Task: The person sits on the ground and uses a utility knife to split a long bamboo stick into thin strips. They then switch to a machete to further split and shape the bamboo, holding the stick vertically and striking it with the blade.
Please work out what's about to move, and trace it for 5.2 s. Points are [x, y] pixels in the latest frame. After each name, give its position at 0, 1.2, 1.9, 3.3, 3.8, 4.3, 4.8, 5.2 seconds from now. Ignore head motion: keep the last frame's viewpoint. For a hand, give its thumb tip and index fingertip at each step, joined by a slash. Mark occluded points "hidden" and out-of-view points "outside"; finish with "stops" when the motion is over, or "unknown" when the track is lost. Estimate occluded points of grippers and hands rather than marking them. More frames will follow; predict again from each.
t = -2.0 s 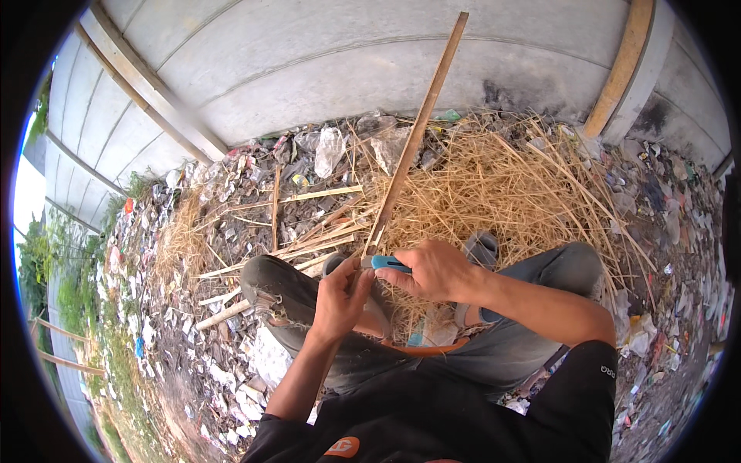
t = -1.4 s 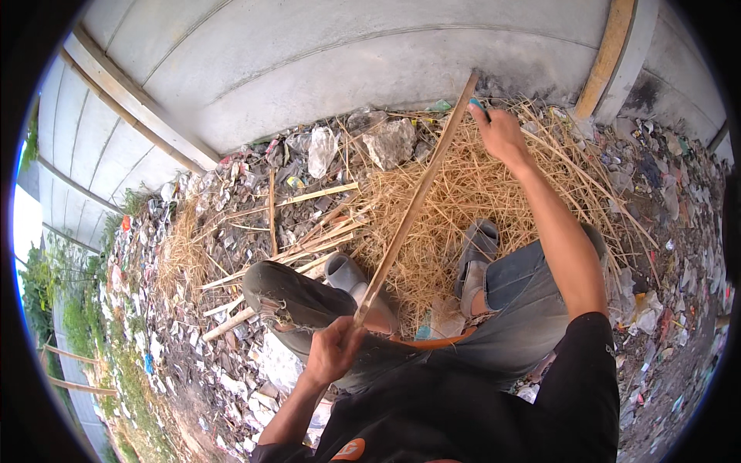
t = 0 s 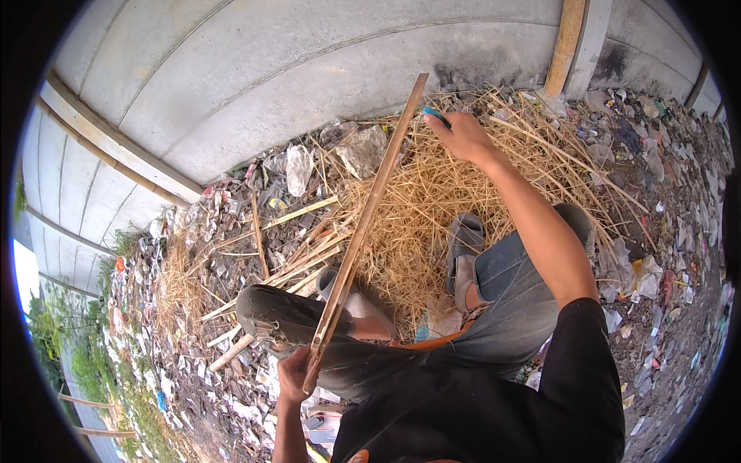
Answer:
long flat bamboo strip: [364, 227] [359, 229] [332, 218] [342, 229] [339, 221] [369, 241] [353, 233] [355, 238]
blue utility knife: [438, 117] [427, 125] [392, 152] hidden [358, 271] [396, 175] [358, 280] [364, 286]
left hand: [318, 355]/[317, 353] [312, 356]/[306, 345] [325, 325]/[326, 317] [326, 358]/[327, 356] [341, 301]/[351, 300] [356, 321]/[352, 322] [348, 293]/[349, 289] [351, 298]/[346, 274]
right hand: [426, 119]/[446, 142] [415, 129]/[441, 148] [379, 158]/[410, 180] [461, 78]/[475, 112] [348, 283]/[378, 273] [382, 186]/[412, 206] [347, 288]/[383, 282] [353, 296]/[389, 288]

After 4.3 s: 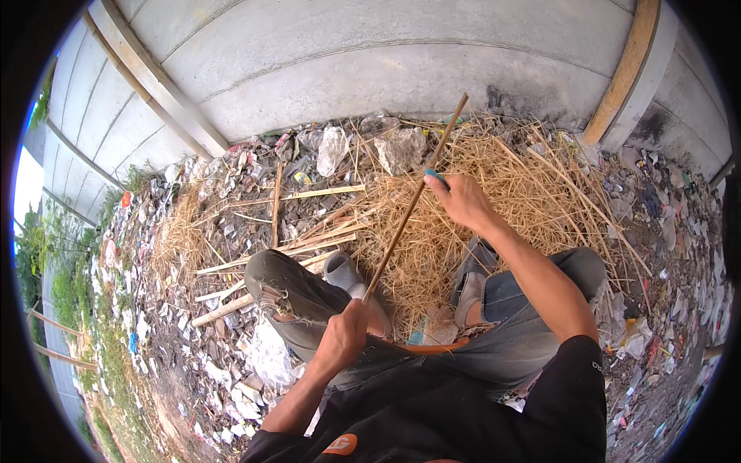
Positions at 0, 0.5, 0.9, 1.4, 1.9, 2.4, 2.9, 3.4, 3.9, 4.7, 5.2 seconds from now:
long flat bamboo strip: [397, 235] [384, 223] [385, 229] [379, 231] [399, 245] [390, 222] [394, 236] [373, 221] [380, 227] [391, 214] [394, 235]
blue utility knife: [438, 178] [382, 269] [385, 276] [380, 269] [458, 161] [385, 272] [462, 153] [483, 125] [432, 185] [473, 131] [446, 153]
left hand: [365, 309]/[360, 310] [365, 280]/[366, 277] [366, 286]/[367, 262] [362, 283]/[363, 264] [366, 317]/[369, 313] [366, 283]/[362, 290] [343, 326]/[343, 320] [318, 331]/[319, 329] [317, 326]/[317, 320] [317, 334]/[319, 329] [363, 299]/[371, 300]
right hand: [423, 186]/[444, 212] [371, 274]/[403, 277] [374, 283]/[407, 284] [371, 277]/[404, 274] [446, 162]/[467, 187] [377, 276]/[407, 276] [467, 147]/[484, 174] [476, 125]/[486, 156] [422, 190]/[444, 209] [457, 126]/[450, 147] [424, 155]/[421, 174]

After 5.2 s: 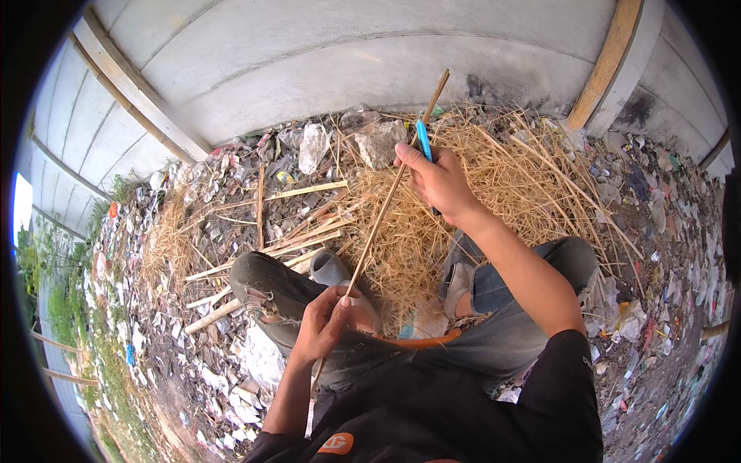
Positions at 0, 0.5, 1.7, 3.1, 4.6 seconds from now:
long flat bamboo strip: [375, 230] [363, 222] [373, 247] [356, 234] [351, 255]
blue utility knife: [425, 145] [373, 248] [417, 169] [367, 248] hidden
left hand: [348, 296]/[357, 296] [352, 266]/[360, 255] [348, 297]/[356, 307] [346, 288]/[339, 273] [305, 342]/[315, 339]
right hand: [402, 148]/[400, 167] [364, 251]/[395, 251] [410, 185]/[433, 207] [369, 236]/[402, 246] [516, 105]/[518, 139]

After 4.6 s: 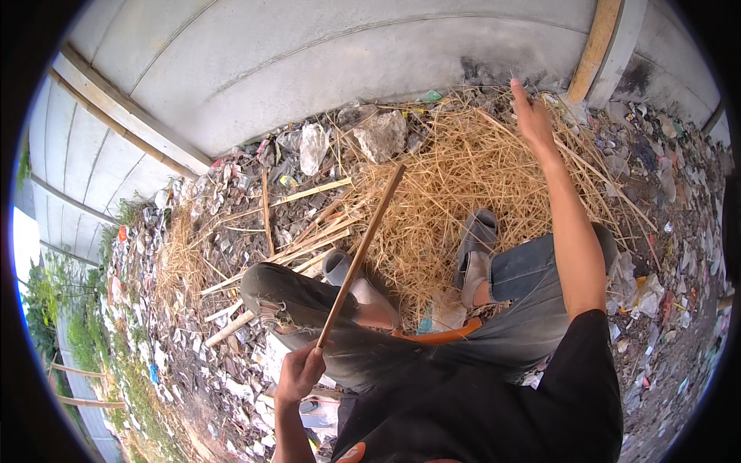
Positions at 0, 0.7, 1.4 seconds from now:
long flat bamboo strip: [360, 256] [382, 234] [391, 205]
blue utility knife: hidden [420, 152] [407, 180]
left hand: [322, 348]/[333, 344] [353, 310]/[366, 308] [368, 293]/[373, 295]
right hand: [513, 83]/[519, 119] [400, 163]/[413, 184] [397, 183]/[418, 206]

